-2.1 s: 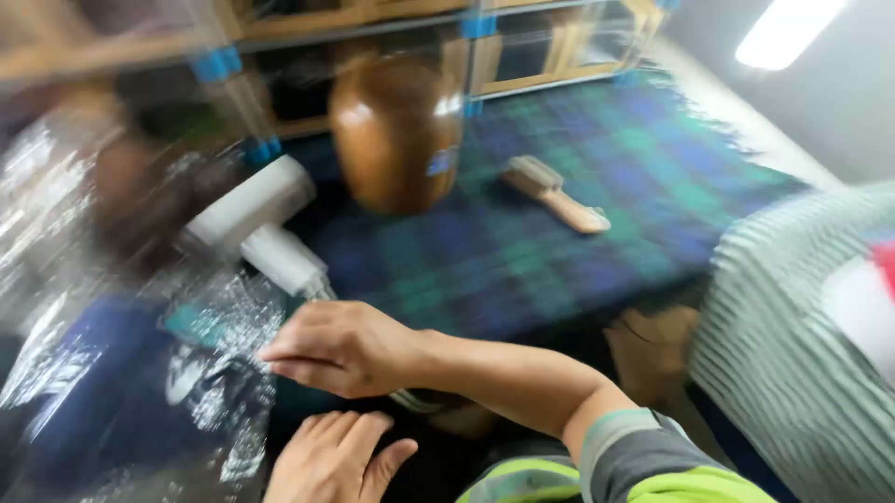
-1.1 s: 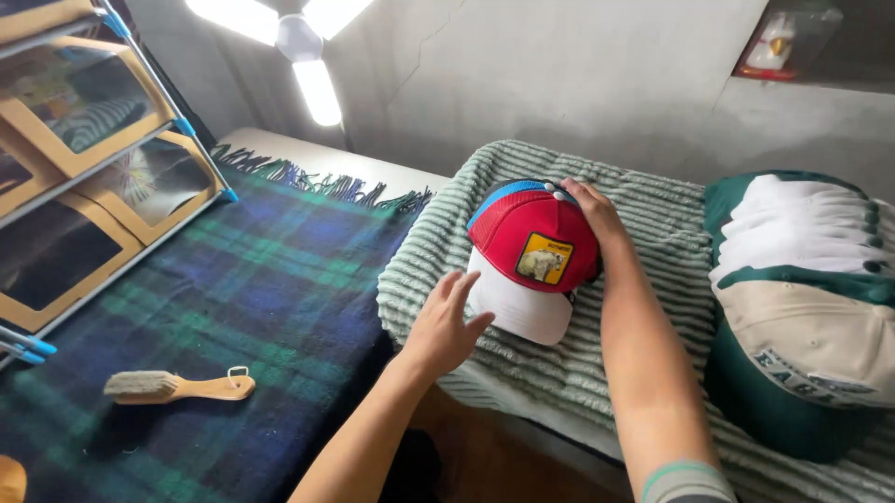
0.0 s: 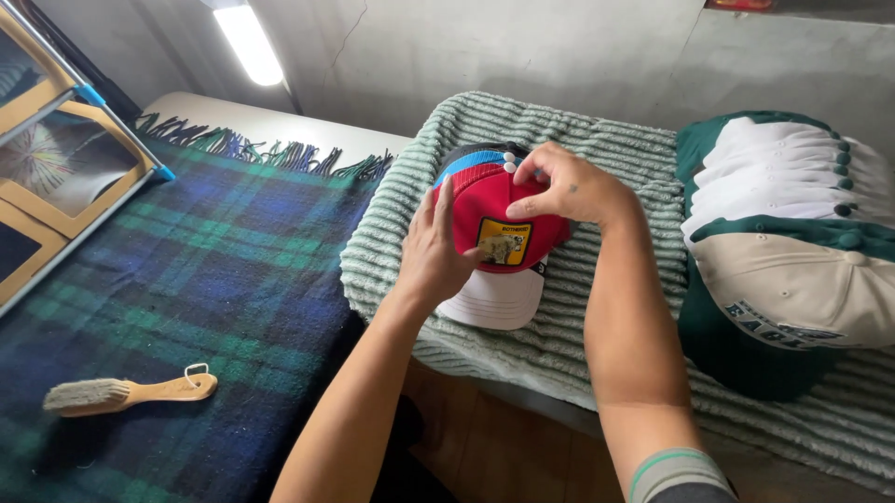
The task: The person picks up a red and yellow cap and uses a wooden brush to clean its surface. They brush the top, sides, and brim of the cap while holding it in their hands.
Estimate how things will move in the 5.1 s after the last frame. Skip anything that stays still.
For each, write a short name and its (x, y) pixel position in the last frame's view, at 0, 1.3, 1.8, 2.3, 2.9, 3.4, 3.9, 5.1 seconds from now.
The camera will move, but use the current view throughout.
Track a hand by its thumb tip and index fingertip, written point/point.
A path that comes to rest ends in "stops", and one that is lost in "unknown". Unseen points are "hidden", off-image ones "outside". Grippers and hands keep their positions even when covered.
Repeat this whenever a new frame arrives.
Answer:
red and yellow cap with white brim: (499, 238) outside outside outside outside outside outside outside
left hand: (484, 255)/(444, 179) (97, 487)/outside outside outside outside outside outside outside
right hand: (506, 218)/(516, 182) (237, 381)/(231, 348) outside outside outside outside outside outside

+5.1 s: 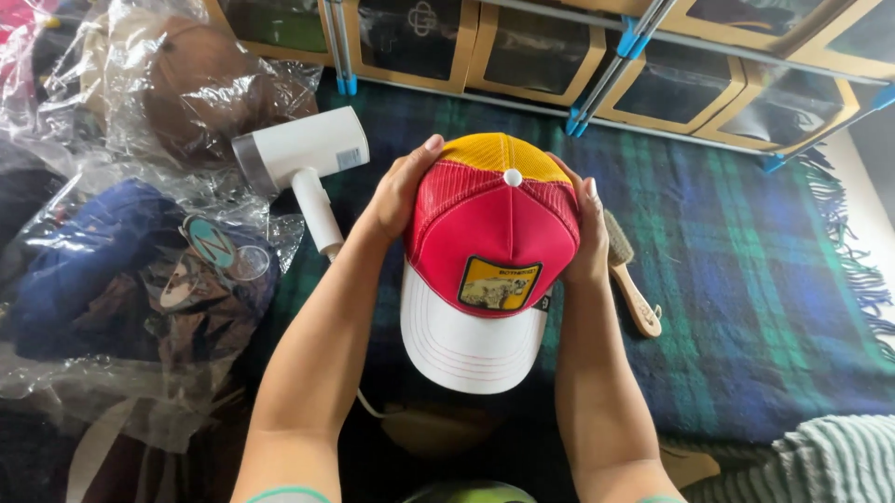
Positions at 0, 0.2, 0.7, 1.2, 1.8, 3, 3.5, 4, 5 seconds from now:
wooden brush: (625, 277) (625, 277) (625, 277) (625, 277) (625, 277) (625, 277) (625, 277) (621, 259) (578, 190)
left hand: (448, 136)/(461, 191) (442, 142)/(453, 192) (447, 139)/(463, 185) (444, 139)/(469, 178) (448, 148)/(461, 201) (445, 149)/(448, 207) (433, 160)/(454, 208) (461, 196)/(454, 143) (455, 196)/(450, 141)
right hand: (589, 184)/(548, 156) (591, 185)/(548, 157) (592, 183)/(550, 156) (597, 189)/(550, 160) (593, 189)/(538, 164) (596, 186)/(538, 209) (587, 193)/(532, 210) (608, 248)/(622, 234) (593, 220)/(583, 227)

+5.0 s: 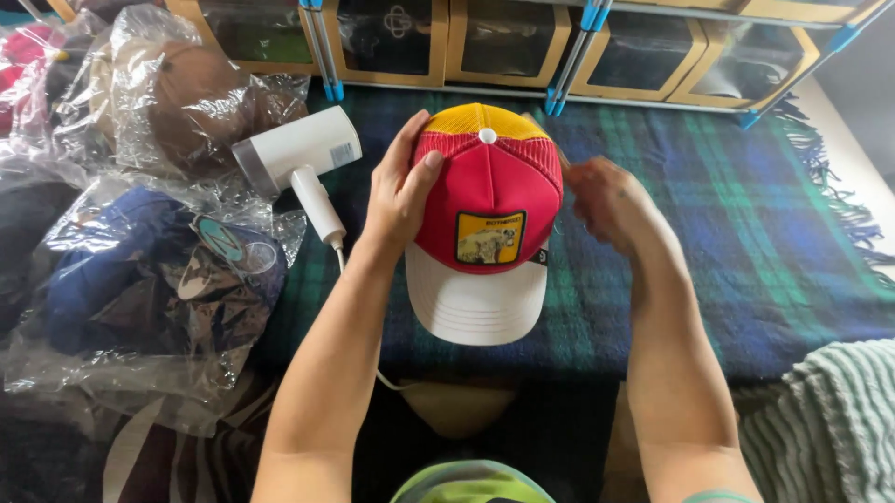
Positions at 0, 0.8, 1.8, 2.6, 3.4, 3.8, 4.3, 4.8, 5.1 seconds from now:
wooden brush: (557, 156) (604, 227) (536, 139) (553, 135) (601, 225) (573, 207) (579, 259) (595, 214) (581, 256)
left hand: (435, 155)/(425, 110) (493, 108)/(489, 95) (434, 120)/(446, 100) (452, 100)/(473, 92) (454, 107)/(474, 91) (449, 109)/(470, 94) (447, 108)/(469, 94) (450, 112)/(474, 97) (446, 104)/(471, 97)
right hand: (571, 173)/(562, 182) (601, 251)/(599, 241) (580, 161)/(579, 137) (560, 138)/(558, 166) (594, 254)/(593, 229) (588, 228)/(577, 210) (575, 300)/(582, 269) (591, 261)/(596, 233) (590, 300)/(599, 265)

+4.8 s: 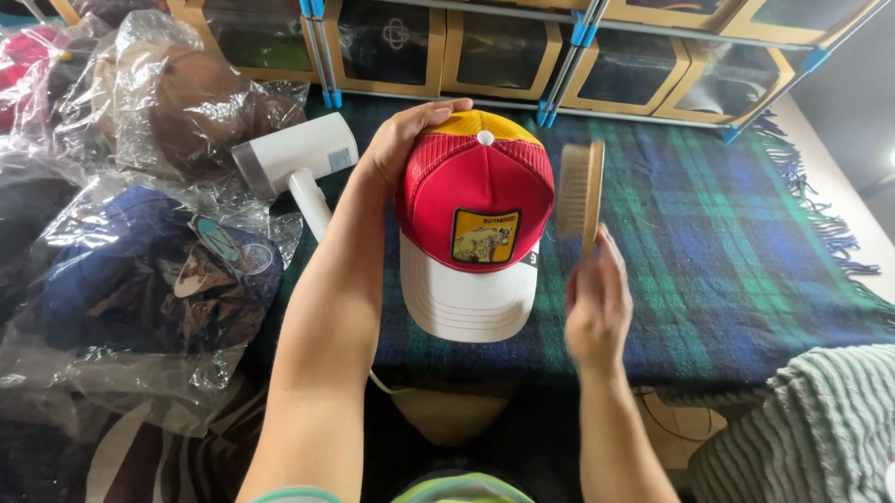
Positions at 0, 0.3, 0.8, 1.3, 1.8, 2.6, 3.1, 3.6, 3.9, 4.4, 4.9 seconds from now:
wooden brush: (587, 221) (574, 260) (567, 213) (574, 212) (540, 124) (628, 148) (449, 25) (407, 154) (461, 94) (435, 121) (391, 185)
left hand: (450, 119)/(473, 106) (446, 111)/(469, 107) (451, 112)/(472, 101) (457, 116)/(480, 106) (455, 114)/(474, 103) (431, 86)/(443, 81) (440, 67)/(436, 15) (408, 141)/(400, 152) (430, 98)/(441, 103) (411, 155)/(409, 118) (381, 207)/(373, 176)
right hand: (584, 265)/(588, 239) (582, 303)/(591, 269) (569, 229)/(564, 217) (592, 251)/(590, 229) (562, 146)/(548, 144) (622, 199)/(622, 177) (515, 159)/(516, 131) (526, 177)/(520, 156) (510, 131)/(511, 120) (484, 121)/(468, 127) (484, 114)/(464, 116)

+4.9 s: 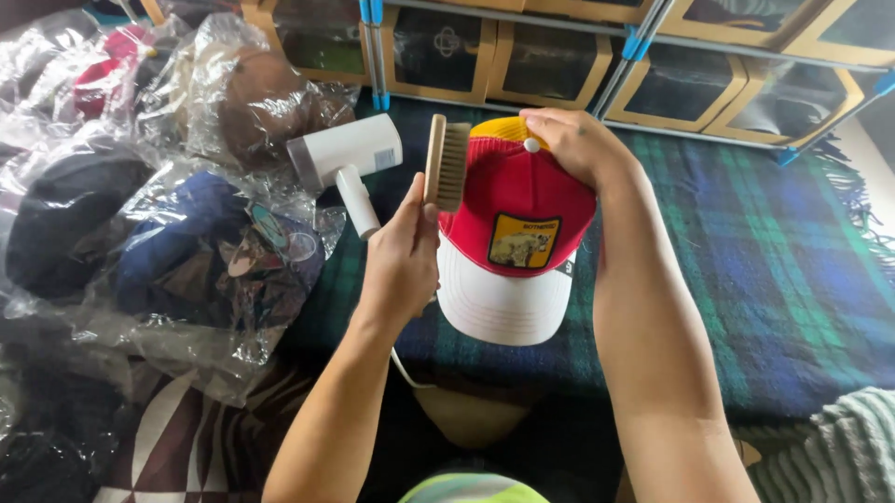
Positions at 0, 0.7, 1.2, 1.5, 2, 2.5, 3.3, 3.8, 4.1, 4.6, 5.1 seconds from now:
wooden brush: (438, 189) (433, 202) (495, 160) (417, 225) (439, 130) (464, 126) (490, 149) (424, 212) (418, 229) (497, 163) (452, 159)
left hand: (427, 209)/(421, 179) (424, 226)/(415, 188) (465, 190)/(476, 147) (413, 228)/(418, 214) (430, 144)/(439, 128) (460, 130)/(443, 154) (463, 176)/(474, 134) (425, 236)/(417, 201) (415, 252)/(408, 219) (465, 199)/(472, 154) (428, 197)/(424, 156)
right hand: (534, 126)/(513, 126) (570, 140)/(555, 128) (584, 152)/(558, 134) (589, 150)/(563, 131) (598, 153)/(571, 138) (586, 155)/(562, 148) (589, 150)/(562, 138) (583, 152)/(556, 143) (587, 152)/(560, 143) (593, 157)/(568, 151) (591, 154)/(567, 153)

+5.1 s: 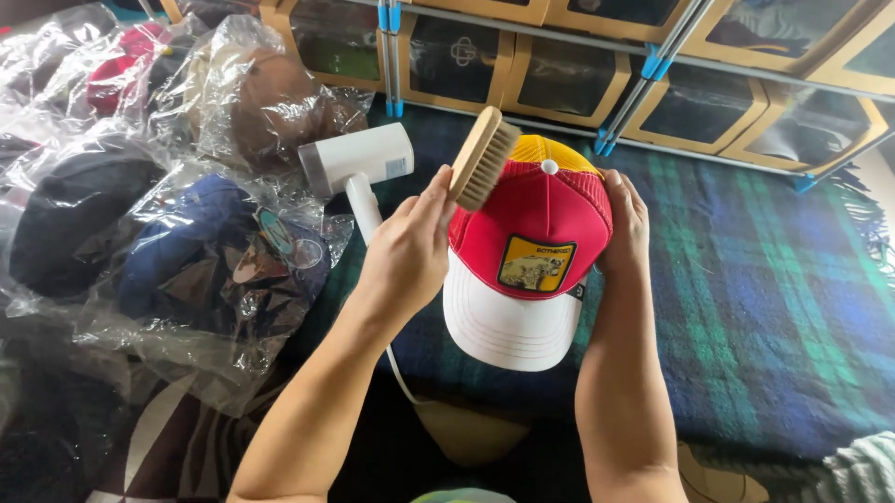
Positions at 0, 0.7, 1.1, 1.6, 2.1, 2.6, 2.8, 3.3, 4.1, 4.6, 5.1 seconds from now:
wooden brush: (468, 175) (457, 168) (512, 123) (522, 124) (534, 126) (489, 130) (541, 136) (522, 118) (439, 176) (441, 224) (465, 164)
left hand: (442, 211)/(440, 171) (442, 154)/(445, 169) (499, 121)/(491, 146) (500, 133)/(491, 150) (516, 128)/(532, 112) (472, 138)/(459, 157) (518, 118)/(523, 123) (491, 126)/(495, 141) (428, 206)/(429, 185) (432, 250)/(431, 217) (458, 203)/(461, 174)
right hand: (609, 176)/(584, 174) (614, 171)/(587, 183) (614, 177)/(586, 182) (614, 175)/(595, 194) (614, 177)/(596, 197) (611, 177)/(593, 192) (611, 176)/(592, 193) (611, 176)/(592, 191) (616, 175)/(596, 163) stops

